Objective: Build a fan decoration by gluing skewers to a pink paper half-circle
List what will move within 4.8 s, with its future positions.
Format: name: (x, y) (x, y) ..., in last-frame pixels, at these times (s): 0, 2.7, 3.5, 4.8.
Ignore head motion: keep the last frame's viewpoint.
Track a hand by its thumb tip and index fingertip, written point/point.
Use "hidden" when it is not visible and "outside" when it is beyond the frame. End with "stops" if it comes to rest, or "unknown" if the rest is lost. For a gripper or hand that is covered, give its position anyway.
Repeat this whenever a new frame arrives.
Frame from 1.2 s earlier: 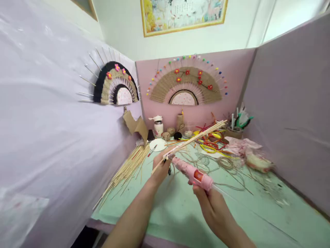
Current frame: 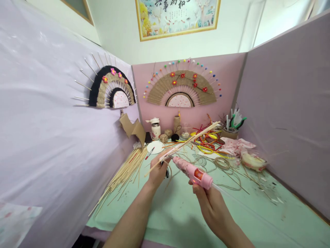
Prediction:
pink hot glue gun: (196, 176) (209, 166) (223, 165) (263, 200)
left hand: (169, 156)/(174, 155) (171, 156)/(171, 151) (169, 155)/(170, 148) (169, 153)/(170, 147)
right hand: (192, 183)/(185, 175) (206, 172)/(196, 174) (221, 169)/(217, 170) (178, 152)/(177, 154)

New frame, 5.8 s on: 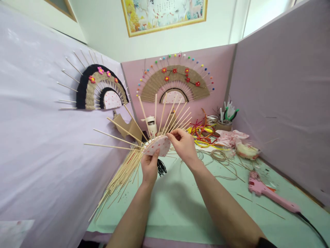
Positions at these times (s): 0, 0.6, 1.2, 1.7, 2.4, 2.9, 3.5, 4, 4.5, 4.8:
left hand: (158, 149)/(156, 143) (156, 148)/(154, 143) (155, 147)/(152, 143) (160, 150)/(158, 144) (161, 152)/(160, 147) (160, 151)/(158, 145) (160, 151)/(158, 145) (158, 151)/(158, 146) (158, 151)/(160, 149) (159, 152)/(161, 149)
right hand: (168, 133)/(168, 137) (167, 135)/(167, 139) (171, 134)/(170, 136) (167, 139)/(165, 137) (164, 140)/(163, 142) (165, 139)/(163, 140) (164, 141)/(160, 139) (155, 150)/(149, 148) stops

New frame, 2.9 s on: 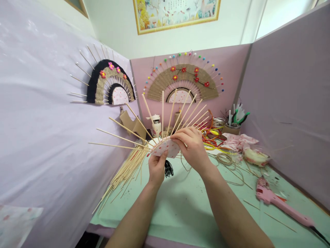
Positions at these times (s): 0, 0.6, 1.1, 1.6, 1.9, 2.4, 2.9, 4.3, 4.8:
pink half-circle fan with skewers and black tassel: (165, 147) (165, 148) (160, 147) (160, 148) (161, 148) (159, 147) (159, 147) (157, 149) (157, 148)
right hand: (173, 138)/(171, 139) (172, 140)/(168, 137) (162, 149)/(156, 146) (162, 150)/(156, 148) (163, 149)/(157, 148) (160, 153)/(154, 153) (160, 154)/(155, 153) (157, 156)/(152, 156) (158, 159)/(151, 155)

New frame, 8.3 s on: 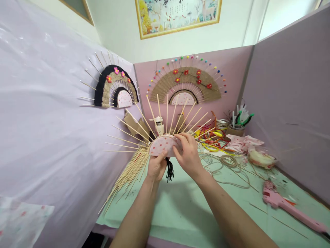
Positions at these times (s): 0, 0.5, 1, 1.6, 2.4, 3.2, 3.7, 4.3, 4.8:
pink hot glue gun: (274, 198) (274, 198) (274, 198) (276, 193) (241, 180) (220, 188) (224, 186) stops
pink half-circle fan with skewers and black tassel: (164, 146) (177, 154) (172, 150) (170, 149) (177, 156) (180, 162) stops
left hand: (168, 150)/(163, 140) (182, 159)/(182, 152) (175, 152)/(171, 147) (173, 151)/(168, 143) (179, 159)/(177, 151) (186, 165)/(185, 158) stops
right hand: (175, 145)/(173, 136) (187, 157)/(184, 147) (254, 176)/(247, 169) (282, 195)/(279, 192) (239, 188)/(221, 184) (222, 200)/(209, 181) (225, 196)/(210, 183) (225, 195)/(211, 185) (226, 195)/(212, 185)

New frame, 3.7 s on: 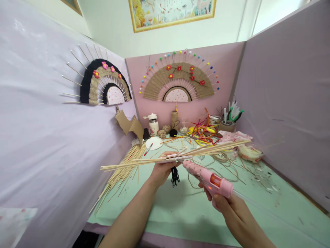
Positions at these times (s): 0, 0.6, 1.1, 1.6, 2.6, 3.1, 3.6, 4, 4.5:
pink hot glue gun: (212, 182) (213, 181) (214, 181) (216, 180) (222, 177) (223, 176) (224, 174) (225, 173) (227, 172)
right hand: (212, 191)/(199, 179) (212, 190)/(200, 181) (213, 190)/(201, 181) (215, 188)/(203, 183) (220, 187)/(207, 186) (221, 185)/(209, 188) (220, 184)/(209, 185) (220, 182)/(207, 167) (221, 179)/(207, 171)

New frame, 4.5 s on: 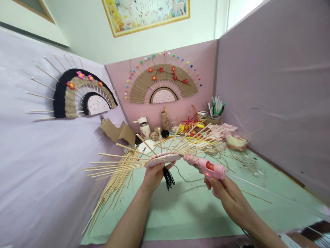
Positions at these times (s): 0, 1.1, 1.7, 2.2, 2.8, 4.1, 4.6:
pink hot glue gun: (209, 168) hidden (251, 174) stops
pink half-circle fan with skewers and black tassel: (162, 160) (158, 155) (158, 156) (161, 155) (162, 154) (159, 153) (158, 154)
left hand: (165, 162)/(165, 154) (159, 157)/(155, 150) (160, 157)/(158, 149) (162, 157)/(158, 149) (162, 156)/(160, 149) (158, 155)/(157, 148) (156, 154)/(155, 148)

